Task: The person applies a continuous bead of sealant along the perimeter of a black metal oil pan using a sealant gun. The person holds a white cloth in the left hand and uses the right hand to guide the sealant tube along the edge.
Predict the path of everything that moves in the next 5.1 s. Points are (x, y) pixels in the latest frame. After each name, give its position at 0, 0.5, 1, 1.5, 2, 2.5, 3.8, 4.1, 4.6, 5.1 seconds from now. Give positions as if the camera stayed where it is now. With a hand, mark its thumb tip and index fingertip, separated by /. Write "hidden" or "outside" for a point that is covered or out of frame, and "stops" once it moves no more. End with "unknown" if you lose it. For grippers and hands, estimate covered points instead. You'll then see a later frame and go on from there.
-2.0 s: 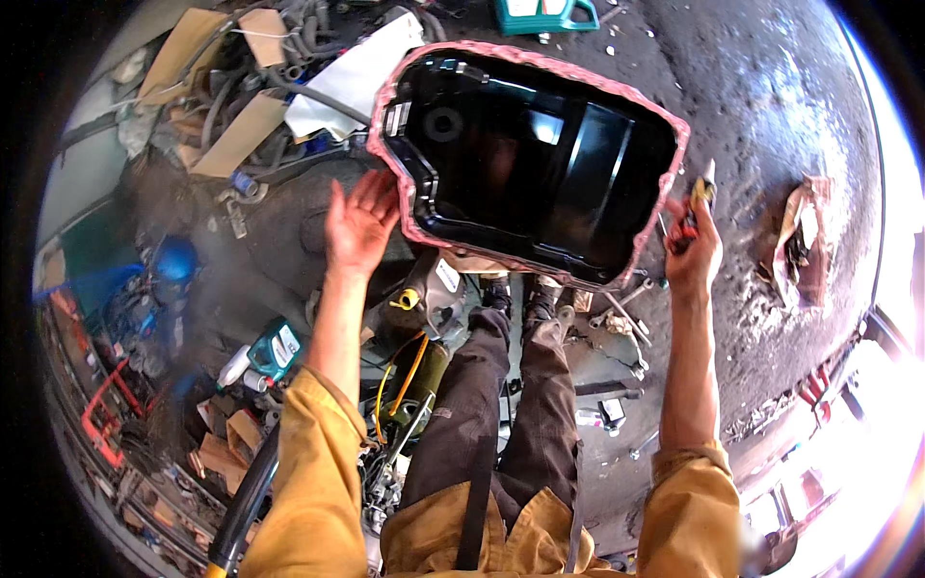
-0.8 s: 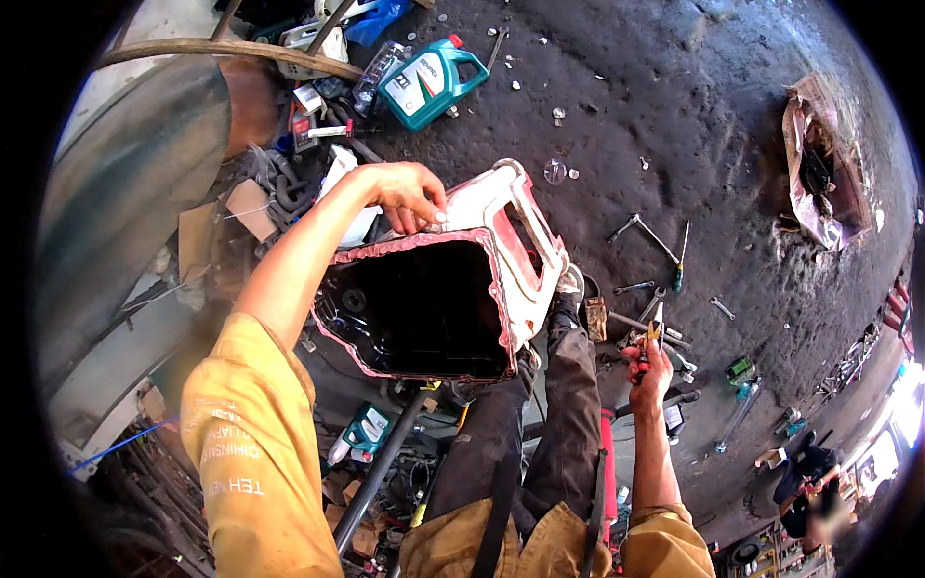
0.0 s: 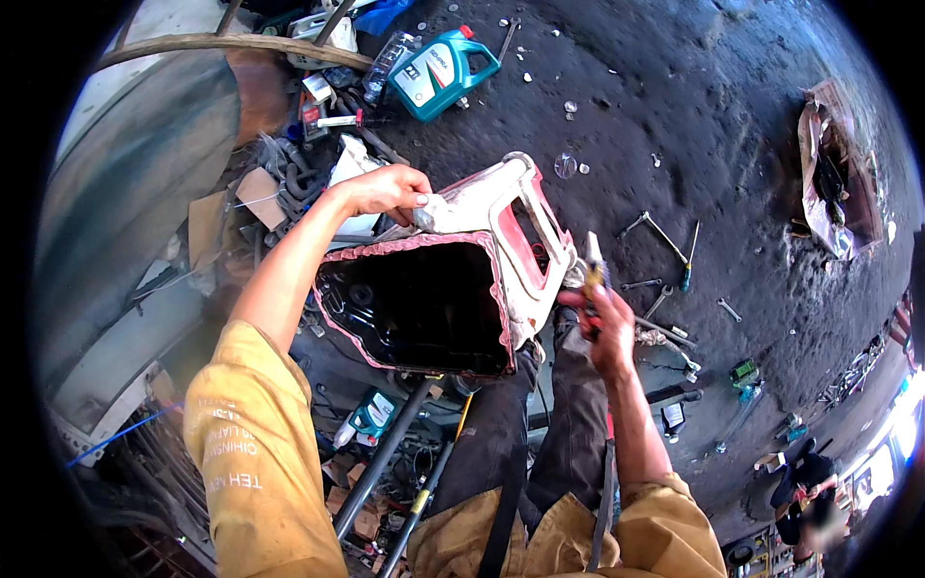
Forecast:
black metal oil pan: (416, 303) (419, 302) (417, 311) (435, 316) (447, 318) stops
sealant tube: (593, 282) (535, 249) (535, 259) (565, 279) (580, 304) (622, 320) (686, 487) (660, 475) (606, 504) (552, 462)
white cloth: (428, 214) (415, 205) (414, 203) (442, 216) (391, 167) (366, 210) (685, 453) (633, 432) (558, 447) (450, 410)
left hand: (428, 201)/(428, 205) (410, 187)/(410, 192) (401, 182)/(408, 180) (426, 212)/(437, 198) (366, 162)/(373, 143) (321, 212)/(322, 183) (669, 463)/(679, 451) (621, 436)/(627, 429) (551, 446)/(558, 441) (448, 412)/(445, 397)
right hand: (597, 285)/(583, 288) (540, 242)/(523, 249) (538, 253)/(520, 259) (571, 276)/(551, 280) (589, 304)/(568, 305) (628, 320)/(612, 319) (672, 498)/(677, 481) (639, 486)/(636, 475) (595, 510)/(587, 499) (541, 476)/(537, 466)

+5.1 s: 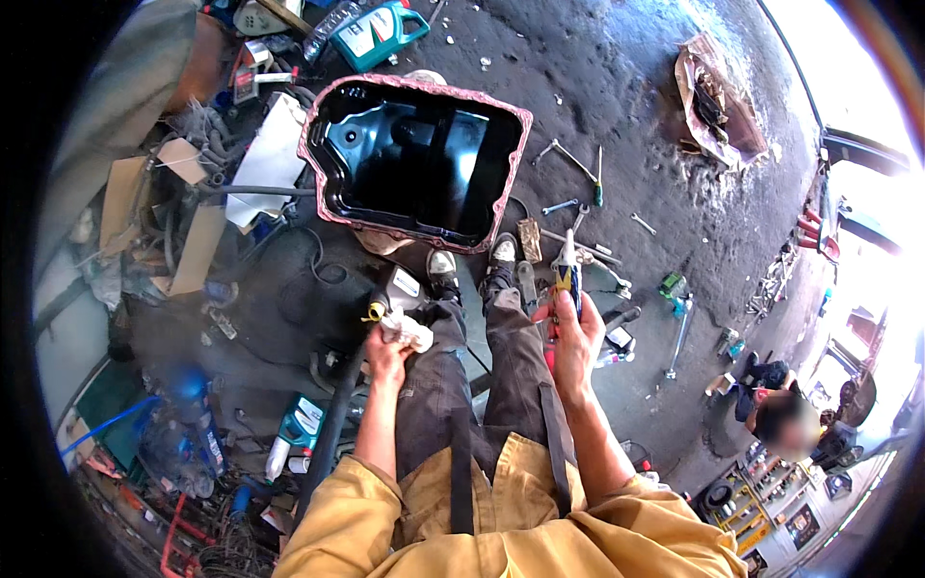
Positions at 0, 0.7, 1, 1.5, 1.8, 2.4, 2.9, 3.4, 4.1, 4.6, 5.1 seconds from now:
sealant tube: (569, 272) (525, 251) (522, 252) (522, 253) (522, 260) (521, 254) (517, 264) (520, 264) (516, 270) (526, 245) (523, 259)
white cloth: (406, 332) (421, 307) (456, 295) (470, 292) (469, 293) (465, 295) stops
left hand: (405, 334)/(398, 316) (421, 300)/(424, 287) (452, 275)/(463, 267) (463, 267)/(478, 260) (459, 268)/(474, 260) (454, 272)/(469, 261) (455, 270)/(470, 261) (453, 271)/(467, 259) (452, 272)/(466, 263) stops
right hand: (565, 290)/(551, 293) (522, 266)/(528, 272) (519, 265)/(526, 277) (518, 265)/(523, 279) (520, 272)/(525, 284) (518, 268)/(526, 280) (515, 280)/(523, 289) (515, 279)/(523, 287) (514, 285)/(524, 293) (523, 259)/(529, 267) (520, 273)/(529, 279)

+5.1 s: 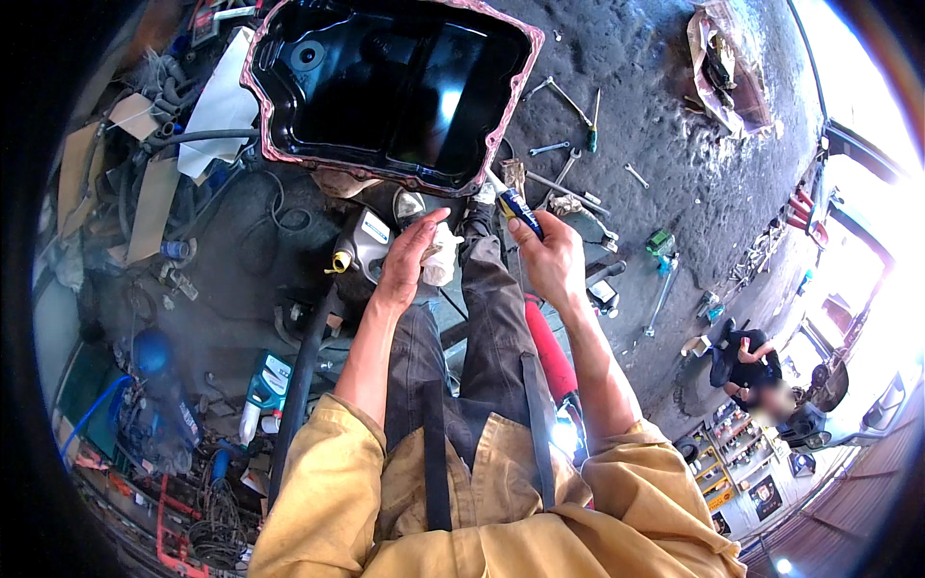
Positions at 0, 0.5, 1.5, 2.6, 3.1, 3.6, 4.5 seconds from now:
sealant tube: (516, 207) (518, 194) (517, 214) (514, 216) (495, 229) (488, 229) (496, 223)
white cloth: (439, 254) (438, 253) (436, 245) (434, 255) (426, 268) stops
left hand: (430, 226)/(447, 215) (430, 224)/(447, 212) (422, 214)/(442, 201) (424, 223)/(441, 209) (413, 241)/(431, 226) (415, 248)/(429, 227) (419, 251)/(433, 228)
right hand: (512, 223)/(522, 230) (514, 210)/(522, 225) (513, 231)/(520, 240) (509, 232)/(516, 241) (493, 247)/(505, 258) (487, 247)/(503, 257) (493, 241)/(510, 253)

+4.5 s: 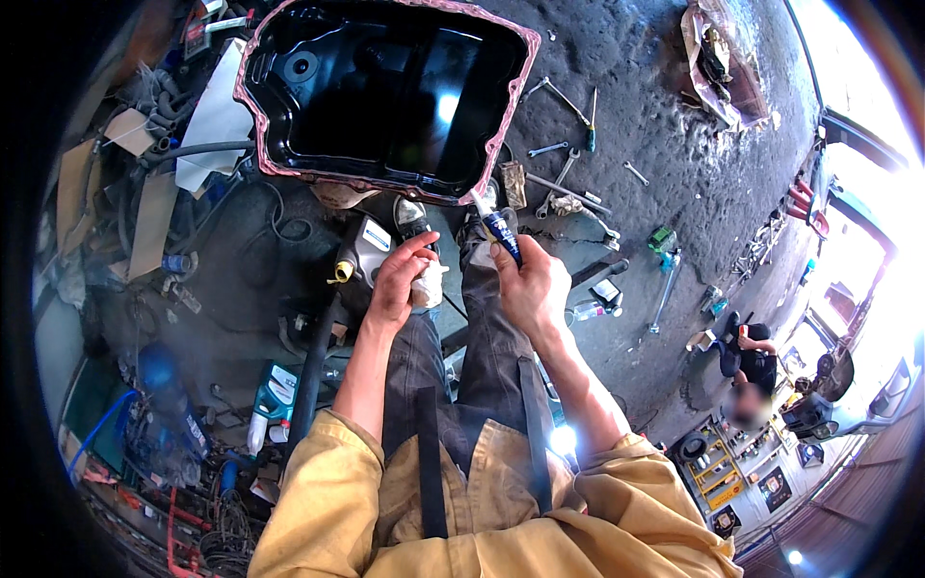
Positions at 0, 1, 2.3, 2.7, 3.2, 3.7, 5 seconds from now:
sealant tube: (497, 230) (504, 230) (485, 245) (496, 242) (505, 238) (506, 234) (508, 227)
white cloth: (426, 283) (398, 271) (399, 262) (414, 258) (409, 258) (433, 251) (421, 273)
left hand: (421, 260)/(434, 236) (391, 252)/(401, 231) (392, 227)/(402, 202) (406, 225)/(420, 200) (402, 220)/(416, 201) (428, 205)/(445, 197) (417, 229)/(432, 216)

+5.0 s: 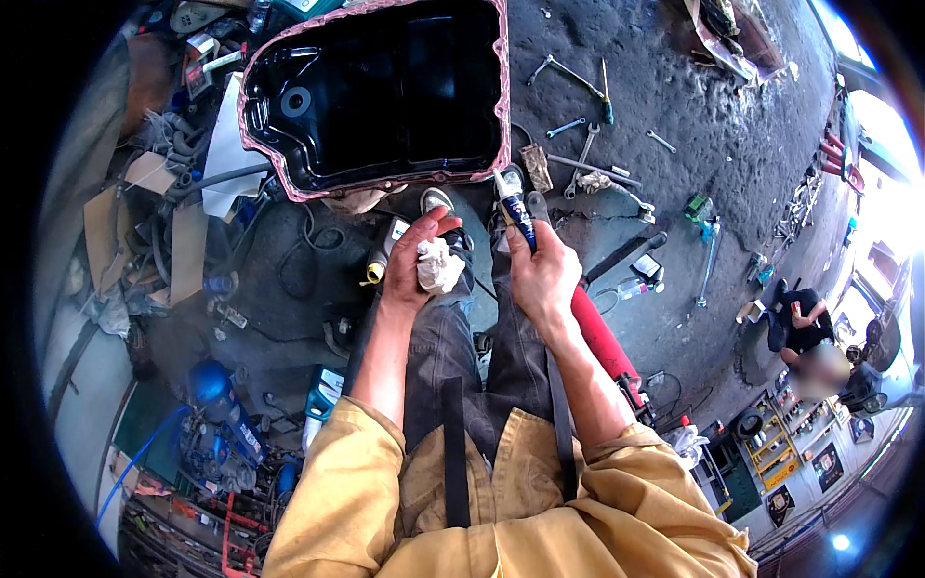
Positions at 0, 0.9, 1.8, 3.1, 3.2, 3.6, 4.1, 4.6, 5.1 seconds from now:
sealant tube: (516, 211) (479, 216) (485, 214) (507, 219) (506, 220) (501, 220) (504, 221) (514, 218) (531, 207)
left hand: (428, 225)/(443, 210) (421, 227)/(438, 211) (419, 228)/(435, 211) (418, 211)/(433, 189) stops
right hand: (511, 230)/(525, 244) (476, 235)/(493, 253) (480, 231)/(495, 249) (501, 237)/(516, 254) (499, 239)/(514, 256) (496, 238)/(513, 256) (500, 242)/(520, 256) (509, 238)/(527, 253) (527, 226)/(537, 238)

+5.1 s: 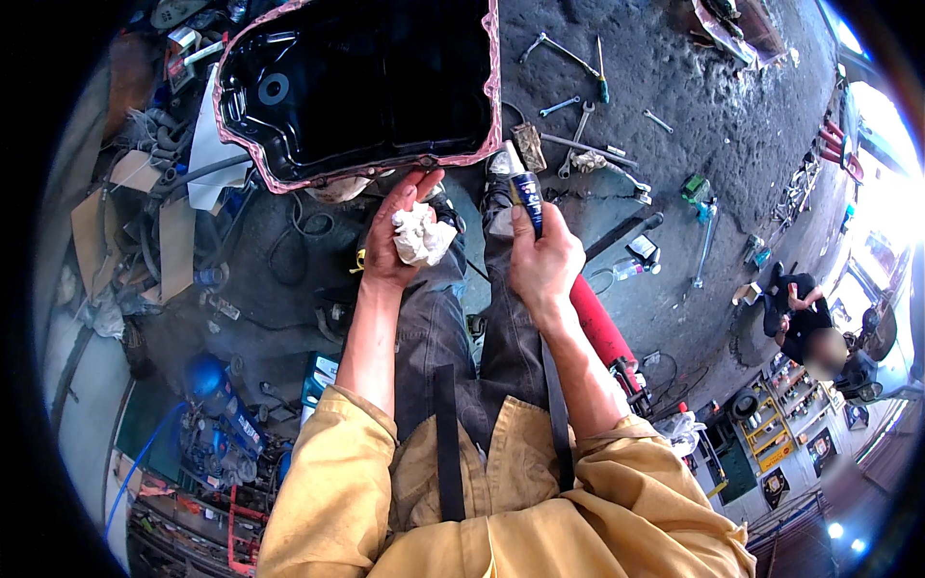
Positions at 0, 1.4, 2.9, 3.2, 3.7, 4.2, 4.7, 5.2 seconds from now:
black metal oil pan: (364, 84) (343, 87) (344, 97) stops
sealant tube: (525, 189) outside (486, 142) (476, 147) (477, 149) (488, 150) (472, 150) (488, 143)
white cloth: (421, 234) (287, 251) (413, 303) (412, 304) (414, 303) (418, 305) (421, 307) (428, 306)
left hand: (405, 193)/(423, 169) (268, 224)/(277, 193) (398, 270)/(408, 259) (399, 272)/(409, 260) (400, 272)/(411, 260) (404, 272)/(414, 261) (407, 271)/(418, 261) (416, 271)/(426, 262)
right hand: (520, 209)/(531, 222) outside/(508, 14) (484, 160)/(503, 176) (475, 166)/(499, 180) (479, 174)/(503, 183) (489, 171)/(513, 184) (473, 173)/(498, 186) (485, 165)/(508, 175)

